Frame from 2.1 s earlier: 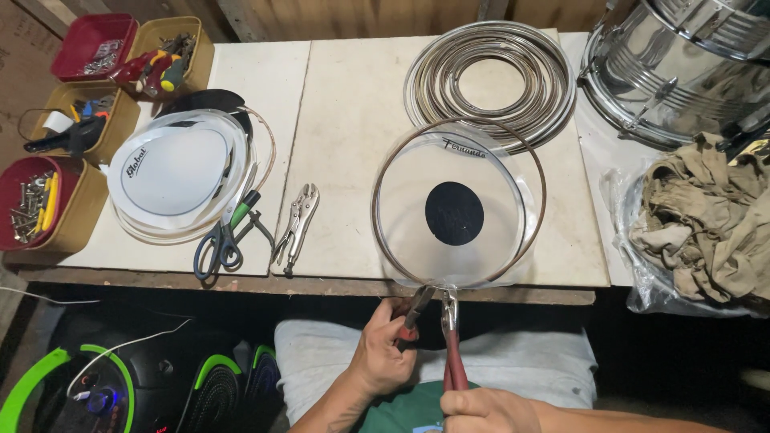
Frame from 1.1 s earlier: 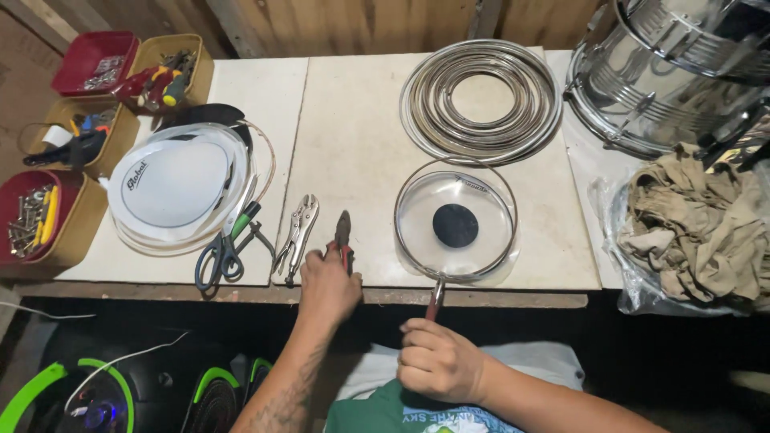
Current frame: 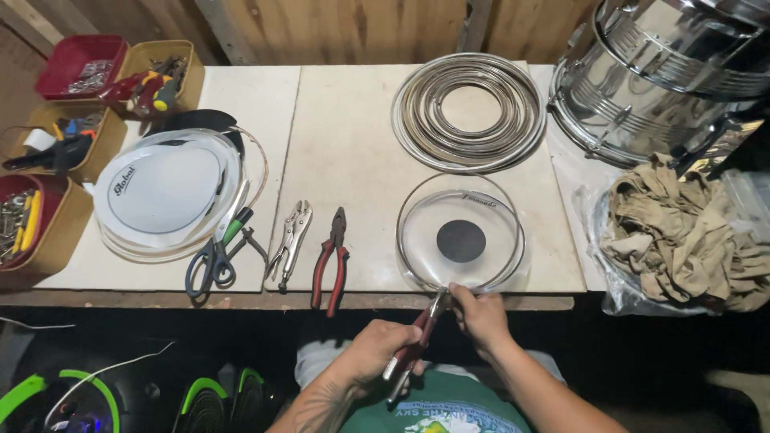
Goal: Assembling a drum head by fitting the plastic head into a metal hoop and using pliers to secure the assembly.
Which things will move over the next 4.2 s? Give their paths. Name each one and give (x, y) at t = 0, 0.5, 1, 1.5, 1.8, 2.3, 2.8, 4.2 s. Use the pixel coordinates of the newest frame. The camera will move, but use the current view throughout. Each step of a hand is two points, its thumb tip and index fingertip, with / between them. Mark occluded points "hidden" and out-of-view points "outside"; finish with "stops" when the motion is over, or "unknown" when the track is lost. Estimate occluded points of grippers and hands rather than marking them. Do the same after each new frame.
clear drum head with black dot and metal hoop: (461, 241) (460, 240) (461, 241) (460, 241) (460, 241) (459, 237) (460, 239) (431, 206)
slip-joint pliers with maroon handles: (420, 334) (419, 334) (292, 228) (294, 200) stops
silver locking pliers: (291, 242) (291, 242) (291, 242) (295, 237) (294, 239) (293, 239) (229, 253) (409, 303)
left hand: (420, 333)/(420, 351) (410, 364)/(422, 352) (291, 254)/(287, 246) (292, 270)/(283, 259) (292, 272)/(288, 264) (295, 258)/(280, 249) (251, 281)/(241, 262) (409, 353)/(419, 309)
right hand: (452, 284)/(459, 306) (455, 286)/(460, 307) (456, 284)/(465, 307) (455, 283)/(462, 307) (455, 283)/(462, 305) (455, 280)/(462, 299) (455, 284)/(457, 302) (435, 253)/(444, 271)

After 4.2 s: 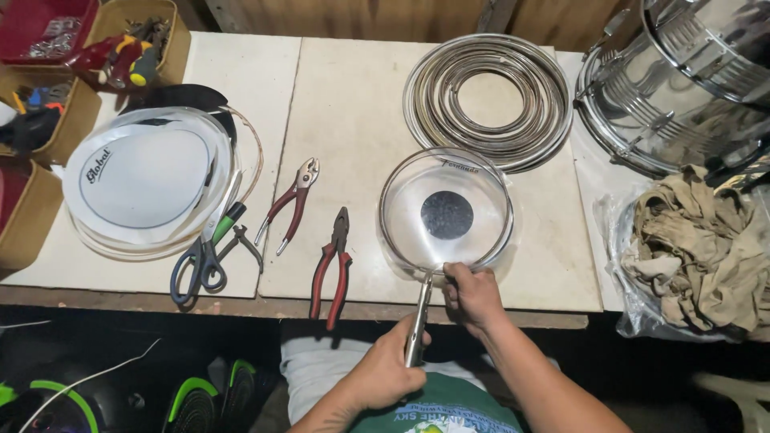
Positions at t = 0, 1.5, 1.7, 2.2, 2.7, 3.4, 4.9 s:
silver locking pliers: (419, 322) (415, 314) (406, 321) (355, 288) (360, 289) (363, 289) (388, 317)
left hand: (417, 377)/(427, 325) (420, 362)/(425, 340) (419, 365)/(424, 352) (344, 318)/(367, 323) (357, 356)/(350, 325) (370, 339)/(344, 343) (400, 367)/(422, 324)

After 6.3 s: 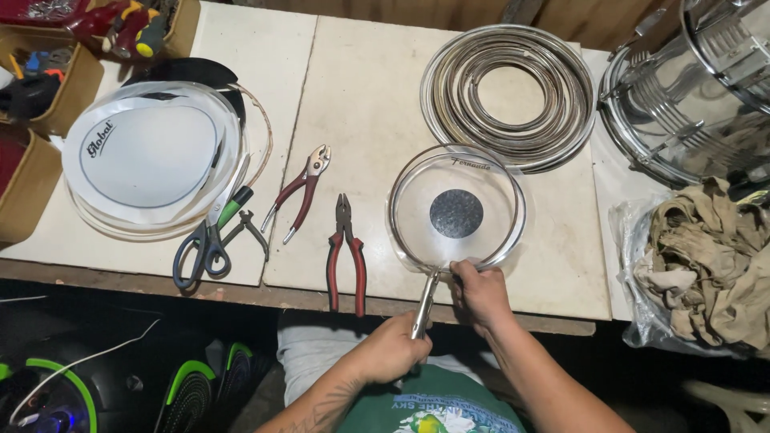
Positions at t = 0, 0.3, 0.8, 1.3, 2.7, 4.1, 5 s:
red and black combination pliers: (345, 247) (345, 247) (345, 247) (345, 247) (345, 247) (345, 240) (51, 106)
left hand: (424, 347)/(431, 332) (421, 350)/(427, 338) (422, 351)/(423, 342) (421, 349)/(425, 338) (430, 350)/(419, 343) (358, 277)/(334, 241) (96, 131)/(75, 130)
right hand: (454, 263)/(464, 284) (454, 263)/(462, 282) (452, 265)/(464, 282) (452, 265)/(462, 283) (455, 279)/(452, 310) (409, 392)/(418, 386) (428, 374)/(426, 372)

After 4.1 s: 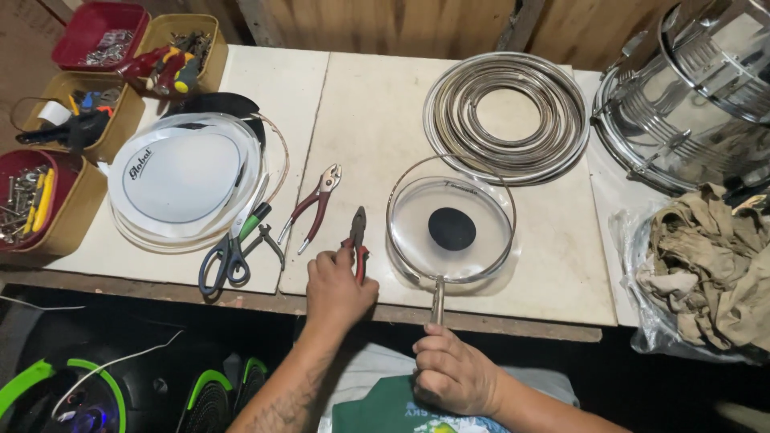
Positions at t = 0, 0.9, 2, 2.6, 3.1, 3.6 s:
red and black combination pliers: (355, 247) (105, 132) (133, 50) (147, 55) stops
slip-joint pliers with maroon handles: (316, 201) (316, 201) (316, 201) (318, 203) (378, 311) (401, 325)
silver locking pliers: (438, 313) (442, 308) (441, 307) (440, 312) (445, 324) (441, 334)
left hand: (368, 283)/(345, 250) (139, 154)/(122, 153) (142, 65)/(134, 58) (323, 225)/(307, 210) (377, 337)/(383, 330) (388, 364)/(411, 336)
right hand: (415, 385)/(424, 380) (434, 371)/(433, 370) (427, 362)/(423, 360) (422, 381)/(427, 381) (418, 390)/(432, 396) (424, 405)/(420, 414)

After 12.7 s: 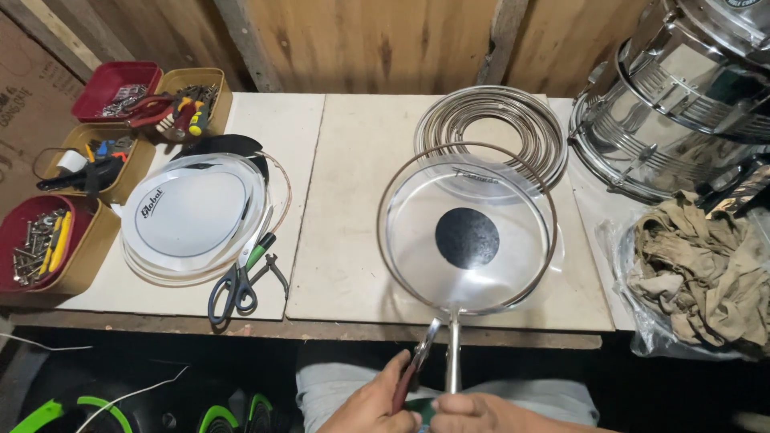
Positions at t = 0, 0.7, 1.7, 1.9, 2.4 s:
clear drum head with black dot and metal hoop: (467, 237) (455, 253) (448, 254) stops
slip-joint pliers with maroon handles: (415, 362) (359, 279) stops
silver locking pliers: (454, 361) (444, 333) (433, 343) (427, 350) (336, 254)
left hand: (415, 418)/(406, 349) (366, 310)/(350, 276) (428, 340)/(424, 353) (424, 340)/(426, 360) (366, 271)/(334, 272)
right hand: (451, 429)/(439, 418) (419, 417)/(432, 408) (454, 341)/(456, 361) (452, 333)/(450, 345) (498, 273)/(515, 274)

